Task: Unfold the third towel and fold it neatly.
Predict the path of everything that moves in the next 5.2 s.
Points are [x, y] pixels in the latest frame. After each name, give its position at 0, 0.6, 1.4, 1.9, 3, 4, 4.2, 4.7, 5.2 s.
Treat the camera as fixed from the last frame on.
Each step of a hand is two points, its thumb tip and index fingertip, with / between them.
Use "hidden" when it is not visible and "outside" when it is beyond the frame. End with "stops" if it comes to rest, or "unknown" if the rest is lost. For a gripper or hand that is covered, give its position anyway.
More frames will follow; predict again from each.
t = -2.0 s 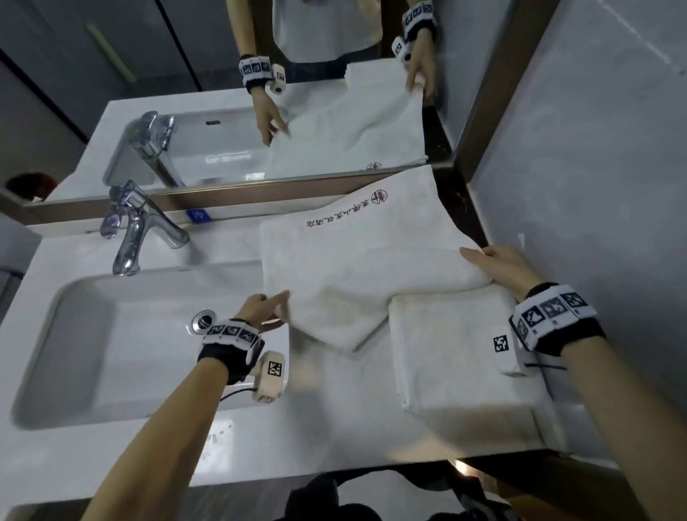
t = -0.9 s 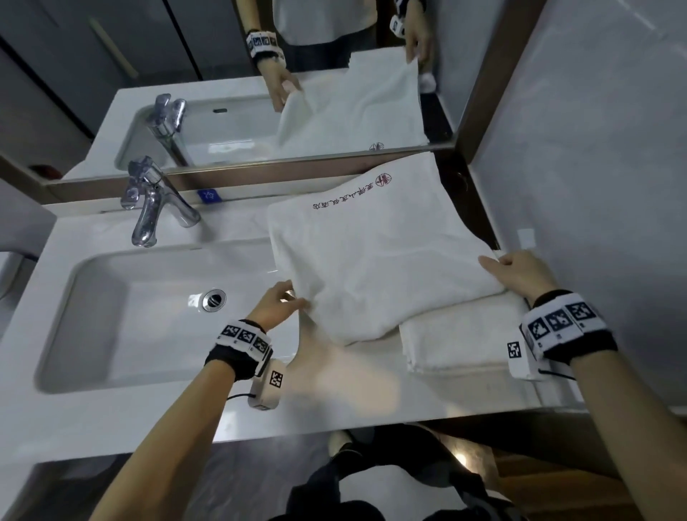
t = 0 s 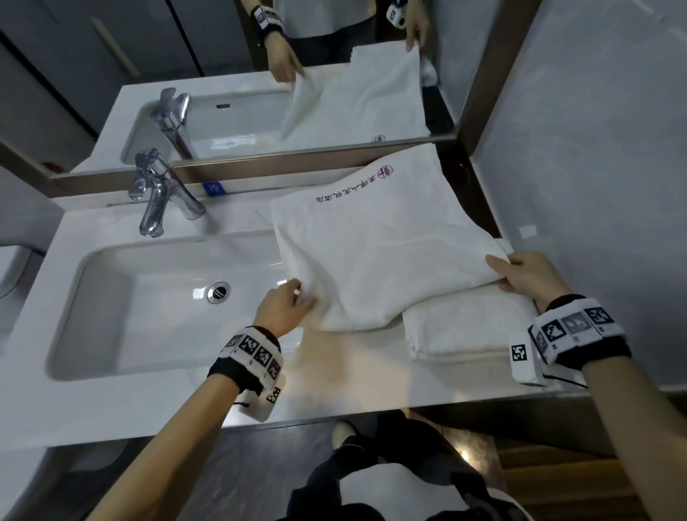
white towel with red logo: [381, 245] [378, 245] [366, 204] [356, 193] [366, 160] [377, 207] [377, 209] [384, 214] [393, 207]
left hand: [317, 296]/[304, 298] [294, 315]/[285, 304] [254, 223]/[262, 232] [257, 188]/[256, 198] [276, 167]/[262, 166] [332, 215]/[331, 192] [368, 207]/[358, 184] [384, 227]/[375, 192] [386, 231]/[379, 186]
right hand: [486, 259]/[490, 272] [500, 282]/[485, 260] [463, 148]/[456, 158] [428, 131]/[434, 142] [442, 117]/[444, 110] [438, 178]/[438, 168] [437, 171]/[458, 158] [434, 184]/[451, 196] [441, 164]/[440, 158]

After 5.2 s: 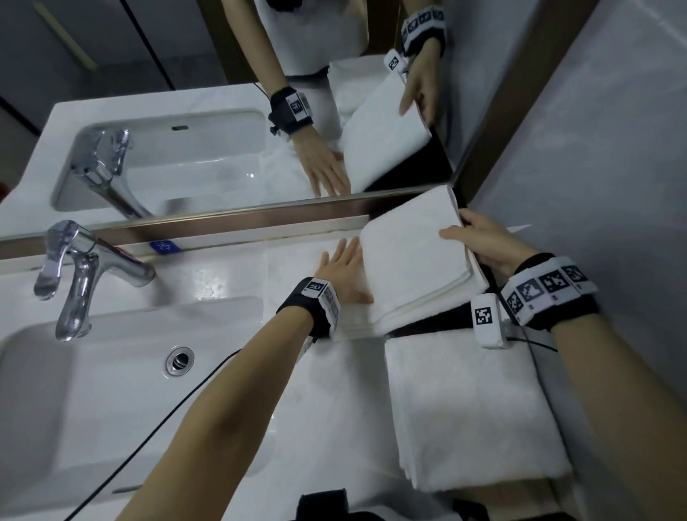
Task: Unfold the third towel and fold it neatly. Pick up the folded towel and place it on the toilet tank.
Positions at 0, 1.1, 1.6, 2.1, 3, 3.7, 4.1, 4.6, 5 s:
white towel with red logo: [381, 274] [311, 281] [317, 285] [308, 290] [305, 351] [482, 385] [469, 395] [369, 423] [373, 426]
stack of folded white towels: [472, 408] [472, 408] [472, 408] [472, 408] [472, 408] [472, 408] [472, 408] [378, 494] [388, 514]
left hand: [373, 300]/[364, 242] [266, 317]/[265, 316] [294, 278]/[284, 249] [277, 293]/[260, 268] [255, 356]/[261, 358] [435, 400]/[409, 389] [433, 413]/[405, 412] [315, 439]/[283, 423] [359, 426]/[345, 380]
right hand: [438, 233]/[436, 222] [268, 261]/[289, 235] [339, 257]/[342, 235] [310, 284]/[317, 252] [335, 343]/[356, 332] [548, 393]/[568, 367] [530, 406]/[545, 372] [423, 431]/[443, 378] [396, 410]/[399, 362]

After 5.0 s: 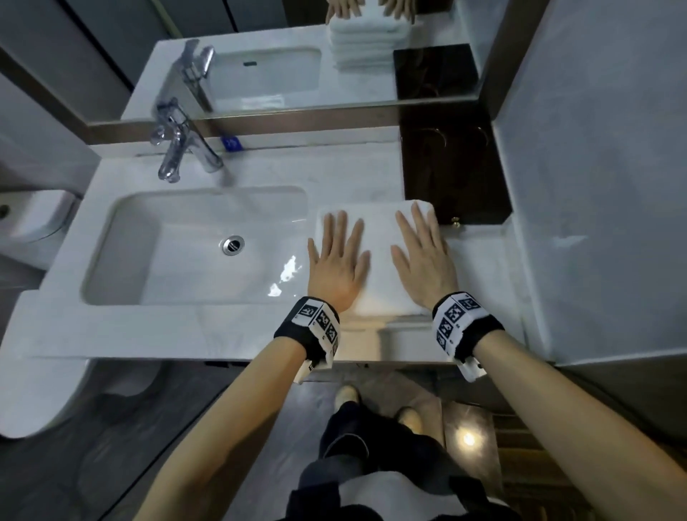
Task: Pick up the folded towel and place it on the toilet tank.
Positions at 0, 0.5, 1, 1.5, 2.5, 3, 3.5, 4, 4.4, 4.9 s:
white towel with red logo: [376, 256] [378, 258] [384, 289] [393, 338] [155, 498] outside outside outside outside outside
stack of folded white towels: [379, 320] [382, 321] [389, 355] [397, 406] outside [33, 489] outside outside outside outside
left hand: [365, 252]/[358, 219] [351, 249]/[313, 226] [341, 285]/[322, 293] [352, 328]/[334, 344] outside outside outside outside outside outside
right hand: [396, 246]/[403, 212] [411, 246]/[418, 214] [420, 275]/[423, 272] [434, 332]/[428, 341] [204, 471]/[211, 464] outside outside outside outside outside

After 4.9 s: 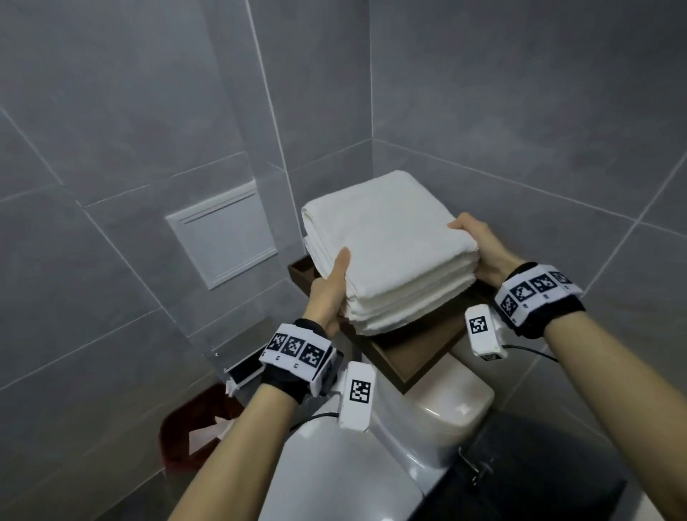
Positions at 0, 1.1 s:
white towel with red logo: [389, 234] [370, 244]
stack of folded white towels: [408, 299] [392, 296]
left hand: [348, 249]/[349, 269] [385, 249]/[358, 224]
right hand: [449, 225]/[448, 242] [387, 235]/[382, 214]

